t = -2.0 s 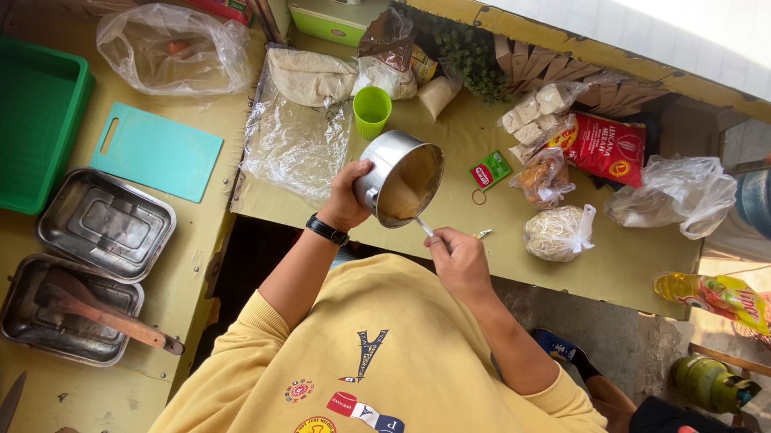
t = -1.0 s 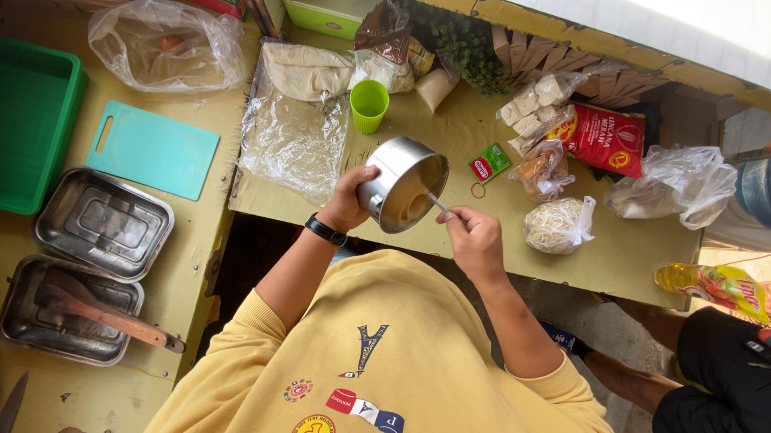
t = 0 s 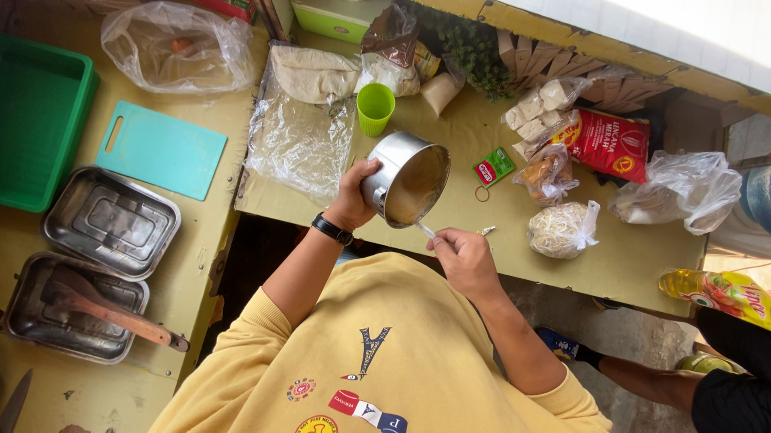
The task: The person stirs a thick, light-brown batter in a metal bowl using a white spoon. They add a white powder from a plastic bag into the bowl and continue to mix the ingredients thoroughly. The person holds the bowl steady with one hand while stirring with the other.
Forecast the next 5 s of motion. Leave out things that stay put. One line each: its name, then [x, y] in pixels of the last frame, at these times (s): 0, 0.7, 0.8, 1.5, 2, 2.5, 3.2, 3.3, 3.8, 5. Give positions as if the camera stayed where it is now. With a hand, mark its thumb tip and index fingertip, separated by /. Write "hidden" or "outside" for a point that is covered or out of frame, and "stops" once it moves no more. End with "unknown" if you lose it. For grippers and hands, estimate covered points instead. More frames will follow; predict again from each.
small metal bowl of batter: [407, 179] [409, 179] [408, 180] [409, 181] [414, 187] [417, 183] [408, 179] [408, 182] [399, 175] [401, 163]
white spoon: [425, 229] [435, 218] [425, 229] [426, 229] [449, 210] [463, 213] [431, 221] [453, 200] [428, 187] [411, 105]
left hand: [373, 160]/[400, 161] [375, 163]/[402, 165] [376, 163]/[401, 164] [373, 163]/[399, 164] [380, 168]/[407, 171] [380, 163]/[406, 165] [374, 161]/[401, 162] [377, 163]/[402, 165] [369, 156]/[395, 160] [376, 164]/[365, 156]
right hand: [436, 240]/[431, 248] [449, 230]/[443, 237] [437, 238]/[430, 247] [435, 239]/[429, 248] [455, 222]/[448, 228] [466, 222]/[459, 226] [445, 229]/[437, 237] [462, 215]/[455, 222] [443, 218]/[440, 224] [458, 181]/[460, 177]

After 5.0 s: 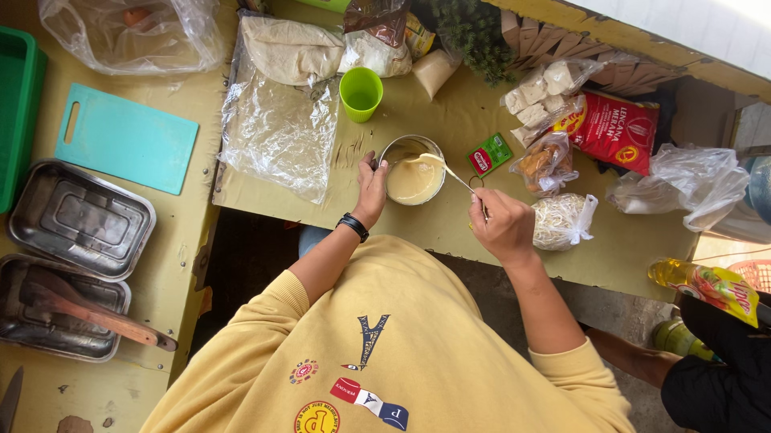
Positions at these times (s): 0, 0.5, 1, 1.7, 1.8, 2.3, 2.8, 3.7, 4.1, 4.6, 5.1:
small metal bowl of batter: [412, 171] [419, 170] [434, 179] stops
white spoon: [457, 177] [458, 186] [466, 200] stops
brown and clear plastic bag of white powder: [376, 36] [376, 36] [376, 36] [403, 49] [406, 48] [389, 35] [343, 129] [429, 232] [417, 227] [413, 218] [419, 217]
left hand: [383, 165]/[371, 154] [397, 175]/[385, 160] [381, 175]/[380, 162] [348, 118]/[351, 112] [344, 116]/[346, 111] [332, 114]/[335, 108] [287, 124]/[314, 106] [422, 253]/[436, 235] [418, 231]/[431, 233] [405, 212]/[418, 225] [409, 207]/[421, 222]
right hand: [475, 197]/[477, 194] [472, 204]/[466, 209] [470, 184]/[496, 179] [411, 38]/[412, 36] [420, 34]/[419, 32] [407, 21]/[403, 24] [369, 138]/[370, 141] [467, 250]/[462, 233] [442, 248]/[446, 232] [433, 243]/[432, 232] [432, 246]/[432, 236]

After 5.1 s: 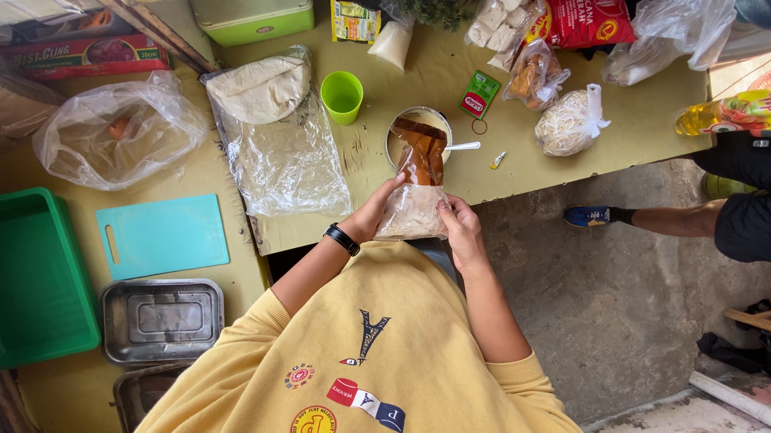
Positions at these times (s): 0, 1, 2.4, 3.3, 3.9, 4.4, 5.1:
brown and clear plastic bag of white powder: [417, 182] [417, 179] [445, 192] [441, 188] stops
left hand: [401, 176]/[420, 186] [402, 172]/[422, 189] [437, 194]/[429, 175] [426, 188]/[424, 175] [433, 186]/[423, 172] [428, 192]/[422, 177] [431, 193]/[421, 178]
right hand: [442, 204]/[437, 194] [442, 204]/[433, 199] [471, 201]/[454, 185] [466, 200]/[451, 183] [466, 198]/[449, 185] [466, 195]/[448, 183] [467, 192]/[449, 181]

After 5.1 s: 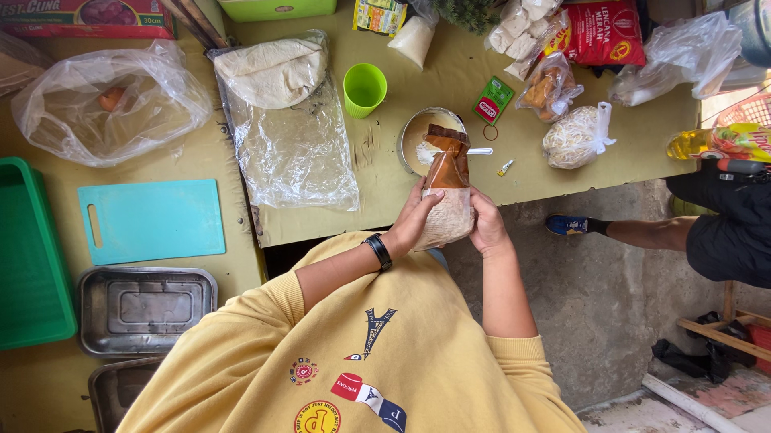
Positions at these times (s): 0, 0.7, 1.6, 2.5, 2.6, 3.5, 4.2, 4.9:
left hand: [438, 193]/[425, 177] [438, 195]/[426, 179] [439, 196]/[424, 177] [441, 200]/[425, 176] [441, 199]/[424, 175] [440, 199]/[422, 177] [439, 197]/[425, 177] [446, 230]/[422, 173]
right hand: [470, 195]/[452, 183] [470, 194]/[452, 182] [469, 190]/[451, 180] [470, 191]/[451, 181] [469, 193]/[451, 180] [469, 194]/[450, 180] [469, 194]/[451, 180] [463, 213]/[452, 189]

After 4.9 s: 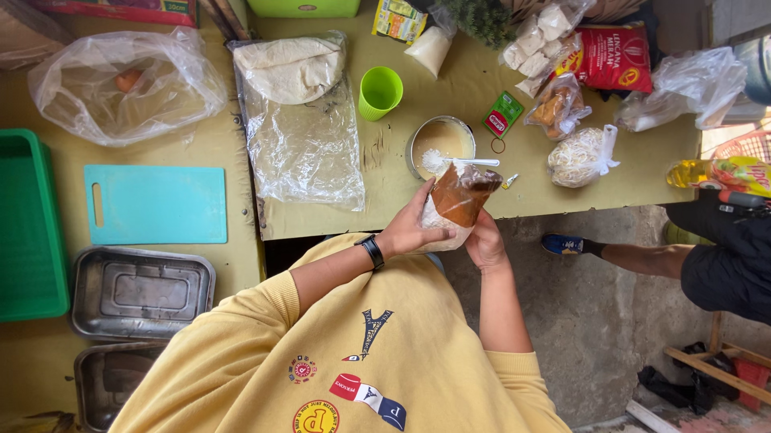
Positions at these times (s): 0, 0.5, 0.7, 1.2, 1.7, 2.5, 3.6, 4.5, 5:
small metal bowl of batter: [441, 149] [441, 149] [441, 149] [441, 149] [441, 149] [441, 149] [410, 150] [410, 154] [409, 159]
white spoon: [472, 161] [472, 161] [472, 161] [472, 161] [472, 161] hidden [439, 174] [419, 176] [418, 179]
brown and clear plastic bag of white powder: [457, 204] [456, 199] [451, 198] [421, 168] [289, 38] outside [357, 28] stops
left hand: [450, 235]/[430, 177] [440, 235]/[430, 171] [425, 227]/[415, 166] [394, 196]/[393, 170] [261, 65]/[261, 53] outside [394, 164]/[373, 155] [398, 167]/[379, 153] [396, 163]/[370, 154]
right hand: [468, 220]/[458, 195] [470, 191]/[461, 160] [466, 173]/[448, 151] [428, 135]/[406, 133] [302, 70]/[305, 31] [381, 19]/[382, 2] [433, 174]/[441, 174] [423, 182]/[424, 187] [425, 186]/[424, 192]

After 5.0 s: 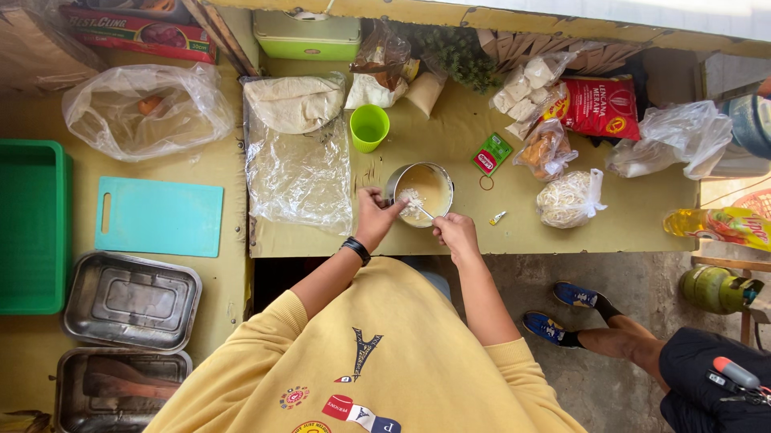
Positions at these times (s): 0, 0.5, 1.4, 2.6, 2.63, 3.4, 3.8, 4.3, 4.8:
small metal bowl of batter: [419, 195] [410, 197] [387, 187] [379, 189] [379, 186] [382, 167] [388, 175] [375, 161] [371, 160]
white spoon: [425, 213] [425, 214] [410, 219] [401, 182] [403, 182] [380, 165] [383, 161] [405, 198] [415, 179]
left hand: [407, 198]/[382, 189] [389, 192]/[389, 185] [358, 171]/[362, 168] [350, 156]/[355, 181] [350, 155]/[354, 180] [343, 145]/[353, 157] [361, 150]/[365, 157] [358, 149]/[347, 146] [342, 146]/[340, 140]
right hand: [434, 222]/[434, 228] [435, 222]/[435, 227] [430, 222]/[433, 222] [426, 197]/[424, 187] [428, 201]/[427, 195] [404, 184]/[399, 177] [415, 174]/[407, 160] [421, 208]/[421, 212] [423, 190]/[427, 192]

